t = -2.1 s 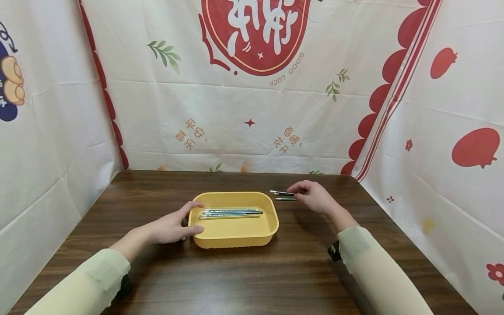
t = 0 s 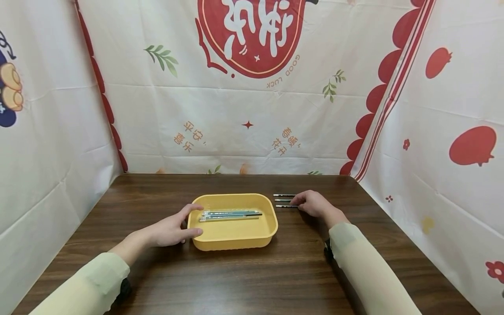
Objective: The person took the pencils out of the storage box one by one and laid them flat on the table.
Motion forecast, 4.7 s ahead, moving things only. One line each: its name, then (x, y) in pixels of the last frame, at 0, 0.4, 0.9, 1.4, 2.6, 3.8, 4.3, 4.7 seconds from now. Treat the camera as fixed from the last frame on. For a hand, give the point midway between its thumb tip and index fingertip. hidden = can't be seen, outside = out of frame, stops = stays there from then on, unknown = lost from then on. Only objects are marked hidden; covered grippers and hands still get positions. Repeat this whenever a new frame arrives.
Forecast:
right hand: (304, 206) (303, 206) (305, 206) (305, 206) (301, 194) (251, 200) (239, 209) (238, 214)

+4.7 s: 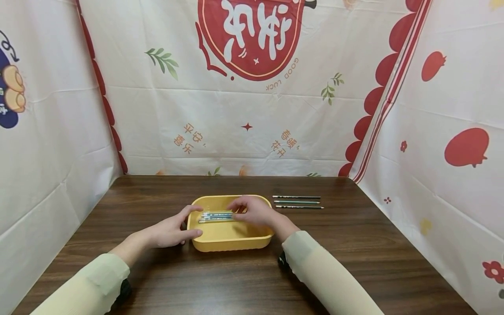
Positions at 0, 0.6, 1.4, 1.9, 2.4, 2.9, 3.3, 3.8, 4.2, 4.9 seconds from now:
yellow pencil: (228, 220) (228, 220) (229, 224) (230, 225) (231, 224) (231, 221) (233, 210) (254, 195) (276, 194) (302, 205)
right hand: (238, 215) (238, 222) (237, 226) (238, 225) (238, 225) (236, 222) (237, 211) (259, 196) (282, 194) (305, 205)

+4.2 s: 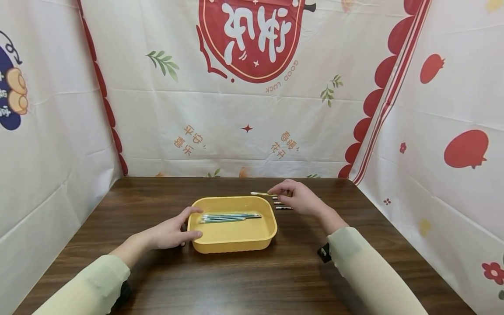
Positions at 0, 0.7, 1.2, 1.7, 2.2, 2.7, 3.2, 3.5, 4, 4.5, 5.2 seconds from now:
yellow pencil: (276, 195) (302, 206) (305, 215) stops
right hand: (282, 196) (305, 206) (309, 214) (307, 215) (306, 214) (305, 214) (300, 208) (290, 204) (270, 201) (255, 206) (241, 213)

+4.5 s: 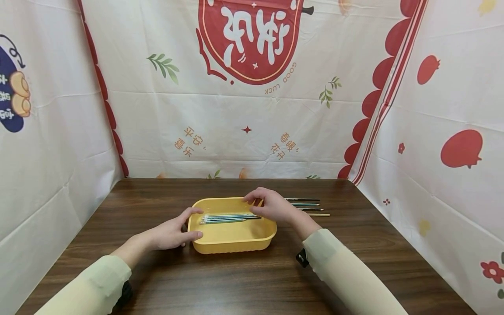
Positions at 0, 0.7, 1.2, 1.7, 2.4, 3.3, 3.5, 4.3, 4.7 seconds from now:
teal pencil: (223, 222) (223, 222) (223, 222) (223, 222) (225, 223) (227, 226) (228, 227) (231, 221) (231, 216)
right hand: (255, 206) (241, 213) (237, 215) (236, 223) (238, 224) (238, 226) (237, 226) (235, 222) (235, 216)

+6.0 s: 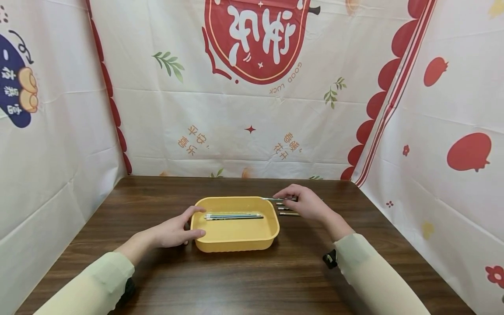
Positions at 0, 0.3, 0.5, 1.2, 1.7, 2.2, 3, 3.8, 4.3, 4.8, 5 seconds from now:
teal pencil: (283, 199) (297, 203) (303, 205) (307, 218) stops
right hand: (288, 200) (302, 203) (309, 205) (310, 218) (308, 222) (306, 221) (306, 220) (306, 221) (303, 216) (289, 206) (280, 205)

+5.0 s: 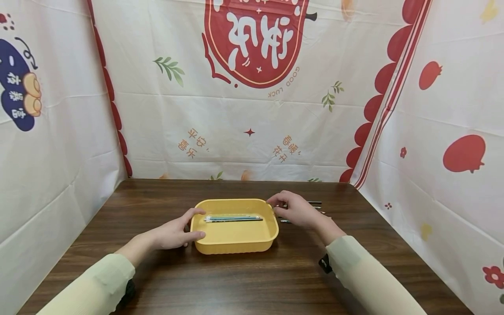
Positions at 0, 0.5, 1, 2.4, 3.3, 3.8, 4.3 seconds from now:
right hand: (279, 207) (257, 210) (244, 213) (242, 224) stops

